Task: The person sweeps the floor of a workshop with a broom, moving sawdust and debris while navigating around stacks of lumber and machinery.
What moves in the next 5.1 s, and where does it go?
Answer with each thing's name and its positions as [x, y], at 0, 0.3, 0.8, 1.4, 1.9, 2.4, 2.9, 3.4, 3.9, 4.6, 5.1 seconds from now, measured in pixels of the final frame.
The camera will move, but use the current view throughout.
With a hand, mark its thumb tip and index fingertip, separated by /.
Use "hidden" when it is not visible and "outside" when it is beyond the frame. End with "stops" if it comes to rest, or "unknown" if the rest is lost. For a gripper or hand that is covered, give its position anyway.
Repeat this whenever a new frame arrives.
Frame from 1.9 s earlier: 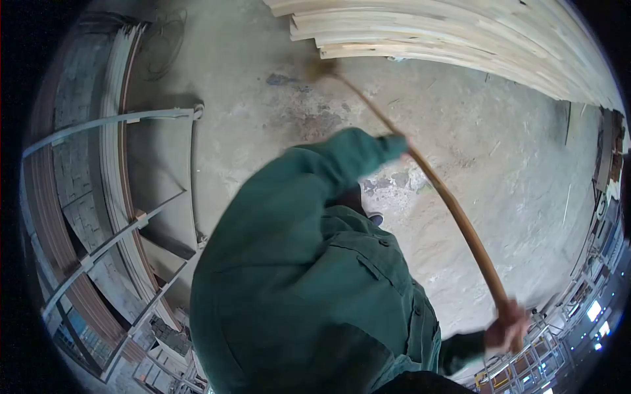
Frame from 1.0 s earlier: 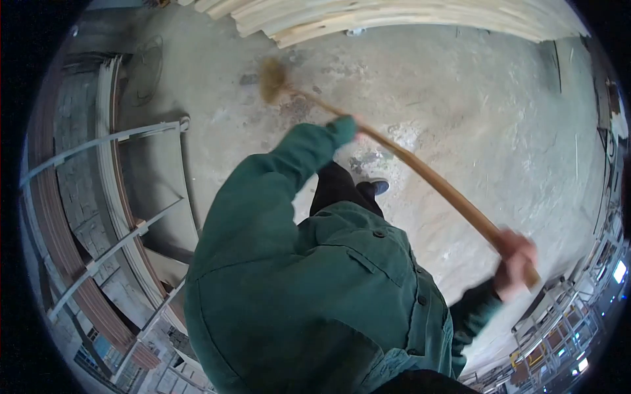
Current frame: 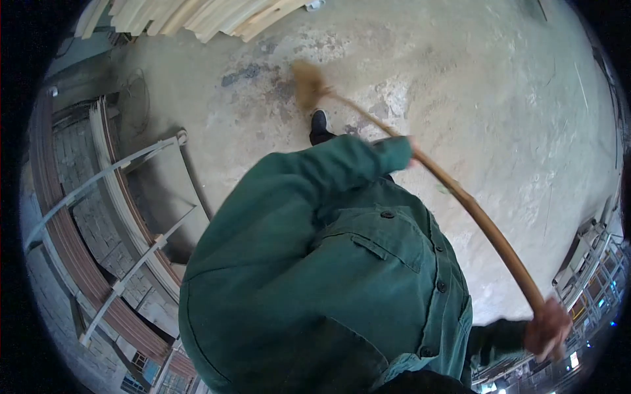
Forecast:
bamboo-handled broom: [426, 162] [493, 196] [465, 188] [490, 156] outside outside outside [551, 11] [531, 16] [518, 43] [535, 82]
left hand: [416, 161]/[416, 156] [495, 179]/[490, 187] [449, 169]/[447, 175] [467, 139]/[461, 143] [475, 18]/[475, 24] [466, 1]/[466, 6] outside [539, 40]/[535, 42] [507, 35]/[503, 35] [482, 54]/[479, 56] [508, 102]/[503, 100]
right hand: [554, 333]/[549, 326] outside [556, 358]/[549, 356] unknown

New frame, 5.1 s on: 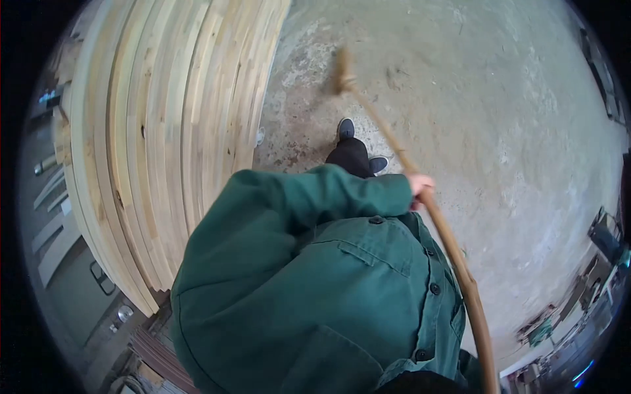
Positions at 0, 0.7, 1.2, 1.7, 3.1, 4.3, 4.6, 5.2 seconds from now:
bamboo-handled broom: [428, 202] [508, 148] [471, 5] hidden outside [412, 16] [402, 6] outside
left hand: [433, 183]/[427, 191] [486, 133]/[480, 135] [457, 31]/[455, 33] unknown

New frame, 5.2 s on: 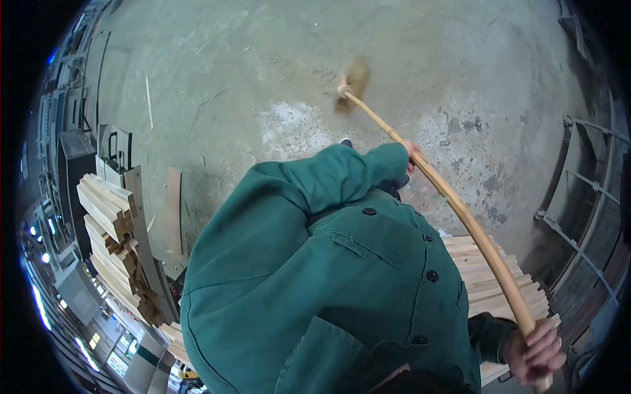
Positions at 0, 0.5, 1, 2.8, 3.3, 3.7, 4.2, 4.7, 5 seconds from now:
bamboo-handled broom: [422, 164] [356, 126] hidden [520, 220] [462, 110] [521, 159] [494, 105] [562, 132] [525, 69]
left hand: [418, 149]/[416, 156] [345, 104]/[349, 110] unknown
right hand: [549, 374]/[541, 363] [513, 284]/[507, 281] unknown

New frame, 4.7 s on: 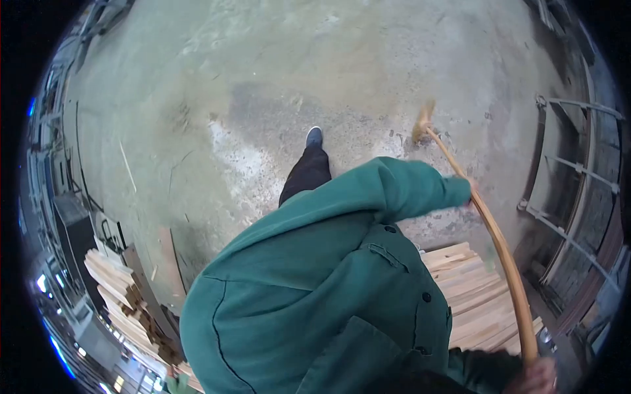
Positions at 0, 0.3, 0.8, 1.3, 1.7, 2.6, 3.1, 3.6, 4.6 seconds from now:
bamboo-handled broom: [480, 205] [417, 150] [460, 177] [310, 92] [332, 100] [397, 18] outside outside outside
left hand: [476, 195]/[473, 201] [411, 142]/[407, 147] [453, 159]/[447, 163] [320, 95]/[322, 104] [364, 103]/[364, 112] unknown

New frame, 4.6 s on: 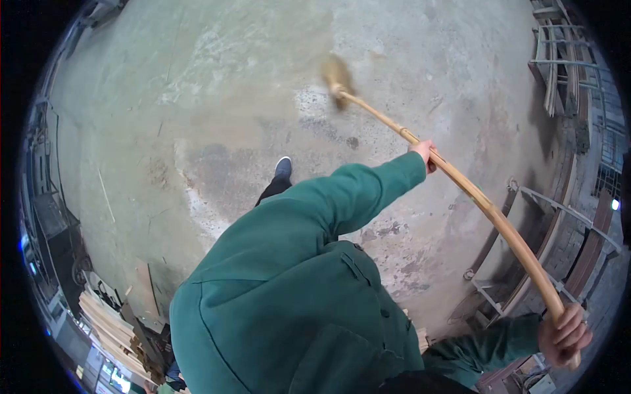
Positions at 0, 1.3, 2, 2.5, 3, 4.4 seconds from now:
bamboo-handled broom: [442, 164] [241, 155] [316, 310] [179, 262] [172, 315] [127, 206]
left hand: [435, 145]/[433, 150] [299, 121]/[296, 127] [360, 243]/[355, 248] [222, 195]/[219, 201] [240, 269]/[240, 275] [219, 151]/[217, 157]

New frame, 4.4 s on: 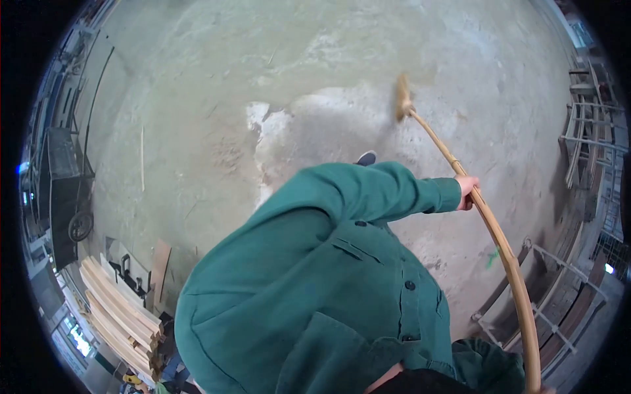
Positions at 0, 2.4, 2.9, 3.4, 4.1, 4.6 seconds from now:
bamboo-handled broom: [479, 202] hidden [506, 36] [559, 58] [528, 3] outside

